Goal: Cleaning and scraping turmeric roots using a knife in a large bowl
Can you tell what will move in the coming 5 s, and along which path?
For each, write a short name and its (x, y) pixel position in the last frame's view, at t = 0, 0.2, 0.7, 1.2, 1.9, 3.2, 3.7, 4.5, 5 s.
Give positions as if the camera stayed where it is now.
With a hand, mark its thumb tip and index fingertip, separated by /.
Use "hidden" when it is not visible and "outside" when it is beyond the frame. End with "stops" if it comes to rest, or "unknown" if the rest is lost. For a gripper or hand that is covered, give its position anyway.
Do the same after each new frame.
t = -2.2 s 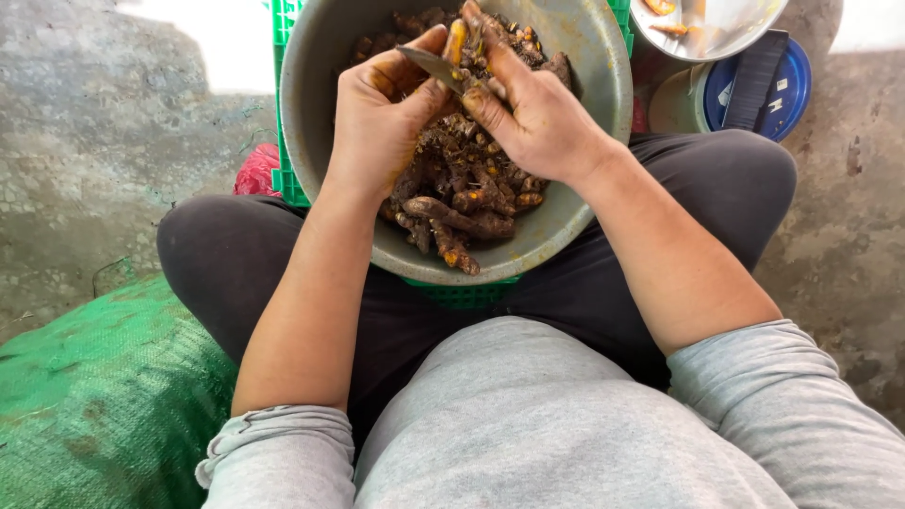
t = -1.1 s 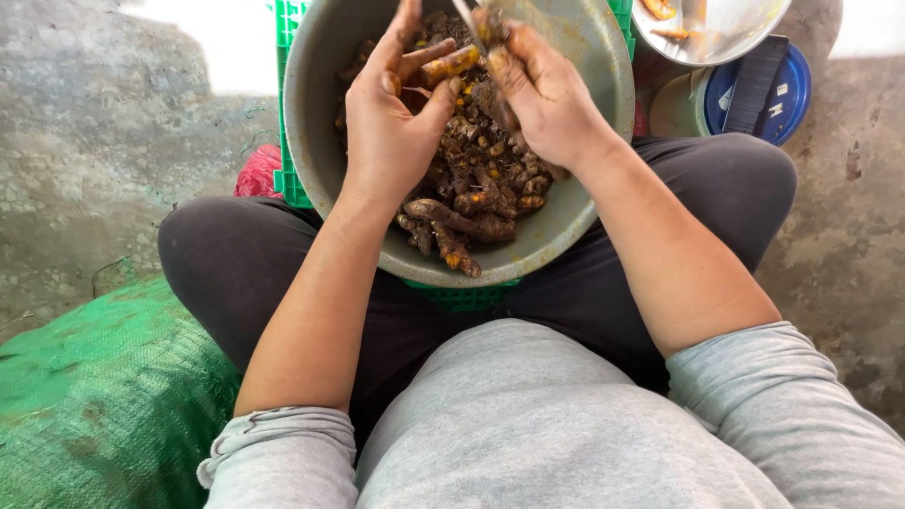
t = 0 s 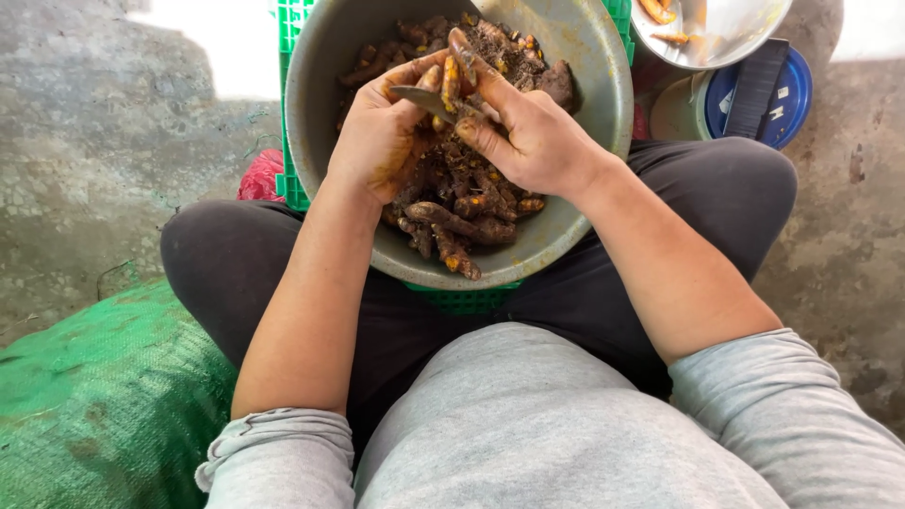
small knife: (436, 105) (477, 27) (504, 126) (540, 93) (526, 67) (478, 56) (483, 70) (472, 56) (464, 69)
slender turmeric root: (450, 85) (457, 106) (450, 85) hidden hidden hidden hidden hidden hidden
left hand: (442, 82)/(450, 57) (449, 87)/(463, 70) (471, 98)/(453, 43) (519, 30)/(509, 21) (514, 172)/(530, 155) (456, 79)/(464, 57) (457, 83)/(466, 60) (447, 72)/(452, 52) (447, 83)/(449, 55)
right hand: (463, 117)/(453, 53) (493, 64)/(481, 19) (525, 141)/(534, 133) (547, 131)/(553, 86) (544, 110)/(555, 54) (446, 137)/(504, 73) (450, 137)/(503, 91) (466, 102)/(495, 82) (449, 121)/(496, 90)

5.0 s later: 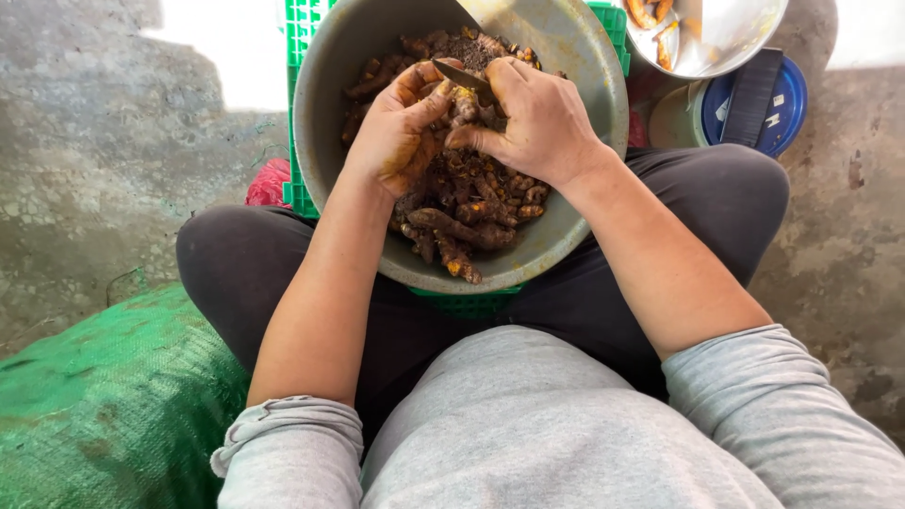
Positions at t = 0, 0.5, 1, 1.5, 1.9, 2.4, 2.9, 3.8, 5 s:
small knife: (467, 81) (471, 80) (463, 84) (458, 116) (465, 104) (472, 68) (469, 75) (463, 111) (441, 117)
left hand: (450, 93)/(452, 67) (455, 89)/(464, 67) (460, 101)/(469, 75) (460, 102)/(468, 70) (453, 91)/(463, 63) (454, 92)/(460, 67) (456, 90)/(468, 61) (448, 82)/(456, 68) (442, 83)/(452, 63)
right hand: (452, 130)/(497, 100) (455, 135)/(498, 98) (451, 148)/(503, 103) (445, 144)/(496, 118) (448, 146)/(505, 117) (451, 153)/(505, 96) (452, 138)/(500, 95) (450, 129)/(499, 113) (448, 130)/(458, 67)

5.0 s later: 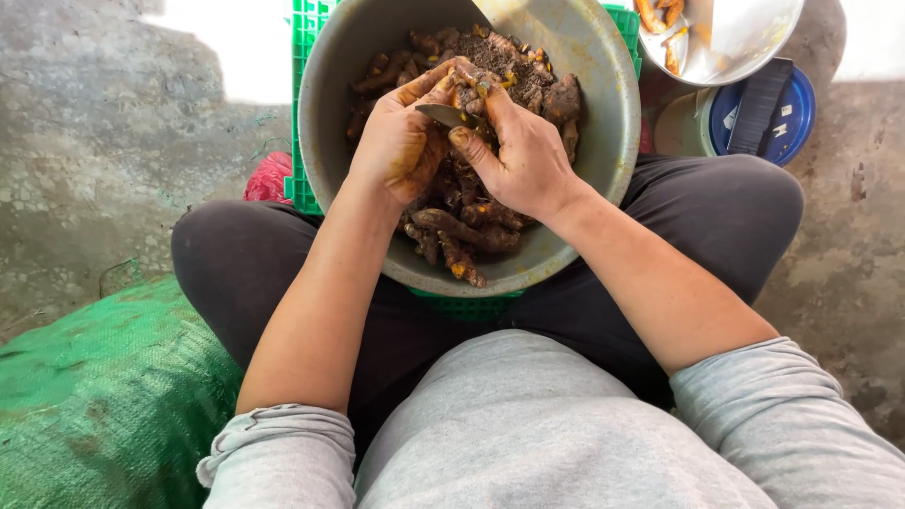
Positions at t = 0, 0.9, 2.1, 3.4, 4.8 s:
small knife: (450, 117) hidden (457, 75) (459, 95) (453, 90)
left hand: (452, 83)/(462, 63) (464, 96)/(461, 65) (470, 109)/(473, 83) (457, 100)/(468, 72) (464, 100)/(469, 70)
right hand: (457, 131)/(469, 67) (477, 91)/(460, 76) (473, 97)/(464, 57) (473, 109)/(458, 78) (471, 106)/(468, 49)

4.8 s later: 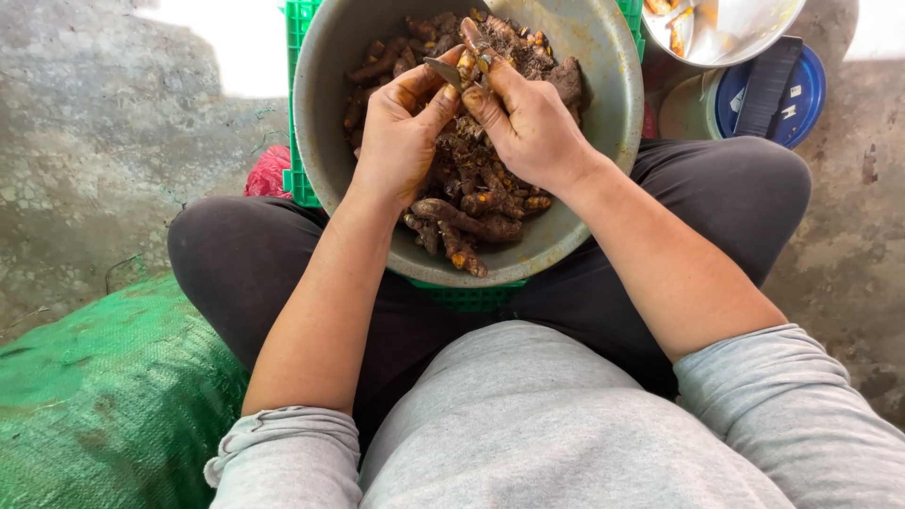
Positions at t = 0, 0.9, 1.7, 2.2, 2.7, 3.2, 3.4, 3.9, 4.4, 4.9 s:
small knife: (450, 75) (459, 50) (458, 67) (460, 48) (456, 69) (454, 63) (454, 58) (457, 45) (462, 49) (464, 74)
knobby turmeric root: (465, 71) (462, 82) (463, 84) (464, 81) (463, 80) (464, 78) (461, 74) (462, 79) (445, 71) (461, 75)
left hand: (462, 85)/(466, 53) (467, 93)/(460, 61) (461, 83)/(457, 64) (470, 89)/(460, 79) (461, 81)/(454, 64) (458, 85)/(451, 70) (459, 83)/(453, 64) (459, 94)/(453, 69) (457, 82)/(448, 44) (461, 80)/(468, 54)
right hand: (468, 91)/(465, 31) (477, 73)/(469, 81) (476, 86)/(466, 66) (476, 81)/(482, 92) (475, 87)/(470, 47) (476, 82)/(477, 26) (475, 81)/(472, 27) (479, 72)/(480, 73) (480, 80)/(471, 76) (476, 89)/(470, 27)

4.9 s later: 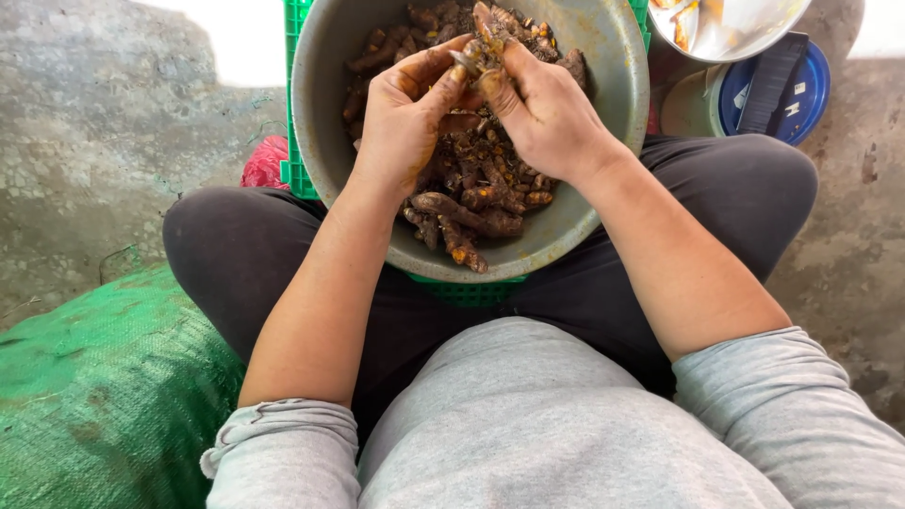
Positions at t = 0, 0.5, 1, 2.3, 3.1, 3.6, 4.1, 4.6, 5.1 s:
small knife: (468, 64) (469, 55) (475, 60) (476, 57) (449, 106) (446, 111) (459, 83) (437, 126) (455, 97)
knobby turmeric root: (465, 65) (467, 76) (465, 75) (438, 69) (427, 81) (431, 87) (438, 84) (431, 95) (430, 78)
left hand: (465, 70)/(472, 43) (469, 82)/(469, 59) (471, 80)/(462, 66) (430, 86)/(450, 41) (351, 48)/(441, 48) (342, 49)/(448, 55) (354, 50)/(459, 47) (337, 45)/(448, 51) (338, 37)/(442, 43)
right hand: (481, 79)/(475, 15) (481, 74)/(471, 23) (490, 80)/(468, 56) (490, 76)/(501, 101) (464, 130)/(458, 115) (462, 130)/(461, 141) (465, 122)/(463, 125) (454, 140)/(459, 144) (461, 114)/(477, 128)

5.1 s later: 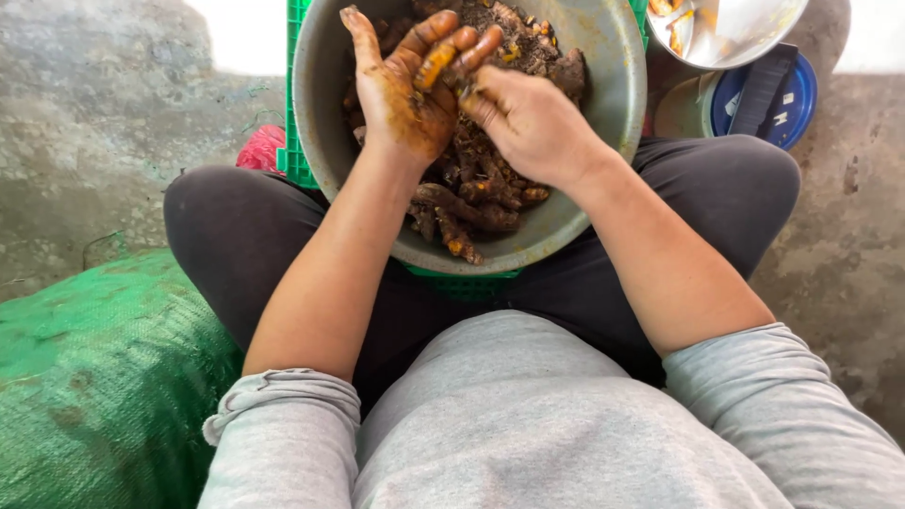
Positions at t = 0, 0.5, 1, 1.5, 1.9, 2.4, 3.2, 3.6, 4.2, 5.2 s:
small knife: (460, 85) (516, 76) (460, 70) (455, 89) (461, 74) (459, 66) (475, 71) (476, 75) (484, 52) (487, 56)
knobby turmeric root: (436, 65) (469, 70) (442, 72) (446, 72) (439, 67) (468, 49) (470, 45) (476, 45) (470, 64) (474, 52)
left hand: (345, 19)/(450, 30) (414, 41)/(489, 57) (377, 25)/(465, 49) (381, 27)/(465, 48) (375, 29)/(450, 37) (445, 49)/(467, 20) (461, 49)/(471, 14) (470, 66)/(479, 20) (469, 69)/(479, 29) (471, 70)/(481, 36)
right hand: (465, 102)/(481, 117) (459, 78)/(472, 103) (471, 91)/(479, 105) (467, 110)/(468, 125) (463, 103)/(470, 124) (480, 81)/(478, 97) (482, 86)/(487, 13) (485, 92)/(492, 7) (493, 73)/(485, 3) (486, 74)/(482, 5)

